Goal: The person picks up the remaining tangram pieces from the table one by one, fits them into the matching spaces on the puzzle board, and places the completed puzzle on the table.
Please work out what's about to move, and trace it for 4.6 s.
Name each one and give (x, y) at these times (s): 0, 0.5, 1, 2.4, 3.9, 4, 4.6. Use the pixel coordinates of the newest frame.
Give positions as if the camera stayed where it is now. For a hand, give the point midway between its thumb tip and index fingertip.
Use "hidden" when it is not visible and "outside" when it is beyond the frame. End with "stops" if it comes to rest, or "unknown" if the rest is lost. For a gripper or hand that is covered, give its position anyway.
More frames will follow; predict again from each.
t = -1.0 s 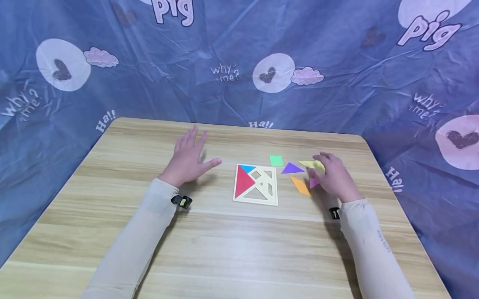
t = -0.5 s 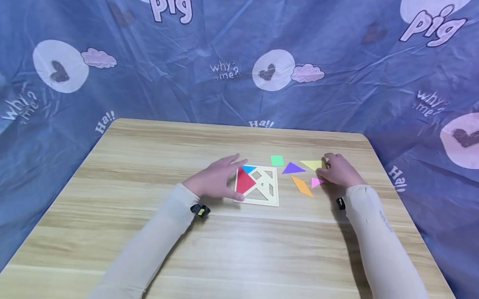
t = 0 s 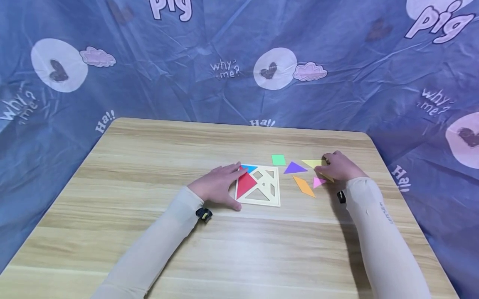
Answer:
large yellow triangle piece: (317, 165) (317, 165) (318, 165) (316, 152) (270, 176) (268, 178) (262, 191)
right hand: (326, 164) (327, 163) (328, 167) (328, 150) (281, 173) (279, 175) (271, 187)

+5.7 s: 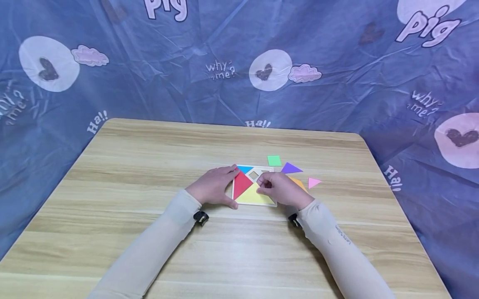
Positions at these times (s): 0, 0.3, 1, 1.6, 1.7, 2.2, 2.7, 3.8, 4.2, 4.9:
right hand: (263, 193) (263, 194) (265, 197) (282, 179) (289, 175) (302, 175) (302, 182) (308, 188) (300, 185) (296, 186)

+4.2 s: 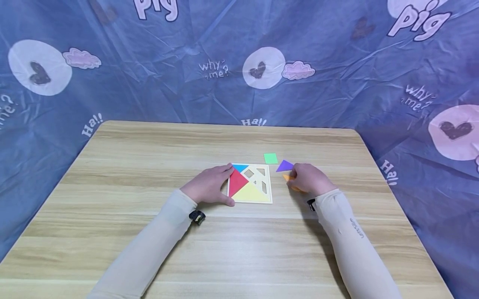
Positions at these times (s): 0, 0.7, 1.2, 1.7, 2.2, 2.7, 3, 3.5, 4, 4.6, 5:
orange parallelogram piece: (292, 183) (287, 179) (283, 180) (281, 180) (280, 179) (277, 182) (279, 183) (279, 183) (273, 175) (267, 172) (262, 177)
right hand: (297, 183) (292, 184) (289, 185) (287, 185) (285, 186) (282, 183) (285, 182) (284, 180) (281, 172) (277, 170) (271, 175)

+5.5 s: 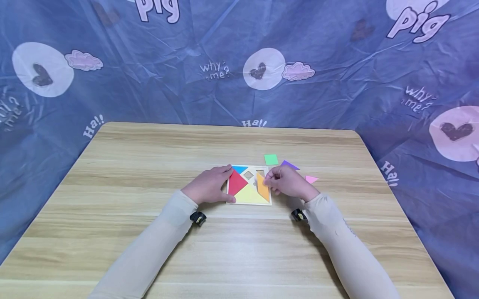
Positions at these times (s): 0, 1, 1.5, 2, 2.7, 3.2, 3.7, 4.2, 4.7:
right hand: (271, 185) (270, 187) (273, 181) (292, 166) (300, 165) (302, 165) (292, 167) (278, 171) (277, 172)

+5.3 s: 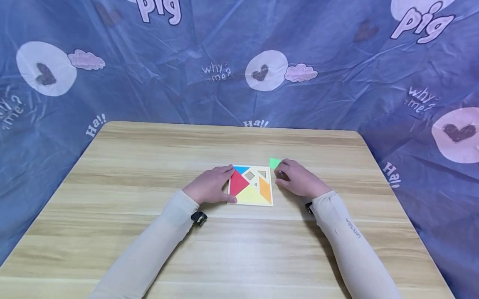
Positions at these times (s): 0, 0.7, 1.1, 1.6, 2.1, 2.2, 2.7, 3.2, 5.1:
green square piece: (275, 164) (278, 170) (279, 172) (282, 175) (282, 177) (282, 179) (282, 179) (281, 179) (275, 158)
right hand: (281, 179) (288, 171) (291, 175) (291, 177) (292, 181) (291, 182) (291, 183) (291, 183) (287, 160)

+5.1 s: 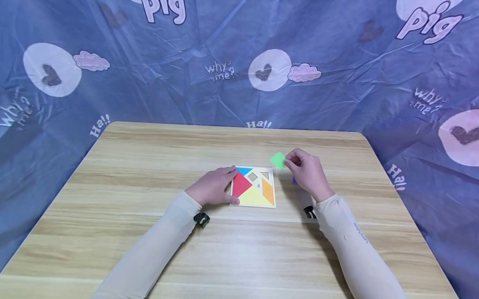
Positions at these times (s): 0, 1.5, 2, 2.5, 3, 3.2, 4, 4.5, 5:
green square piece: (278, 160) (261, 167) (252, 174) stops
right hand: (290, 161) (271, 169) (263, 175) (263, 175) (261, 177) (262, 175) (318, 177) (322, 187) (322, 187)

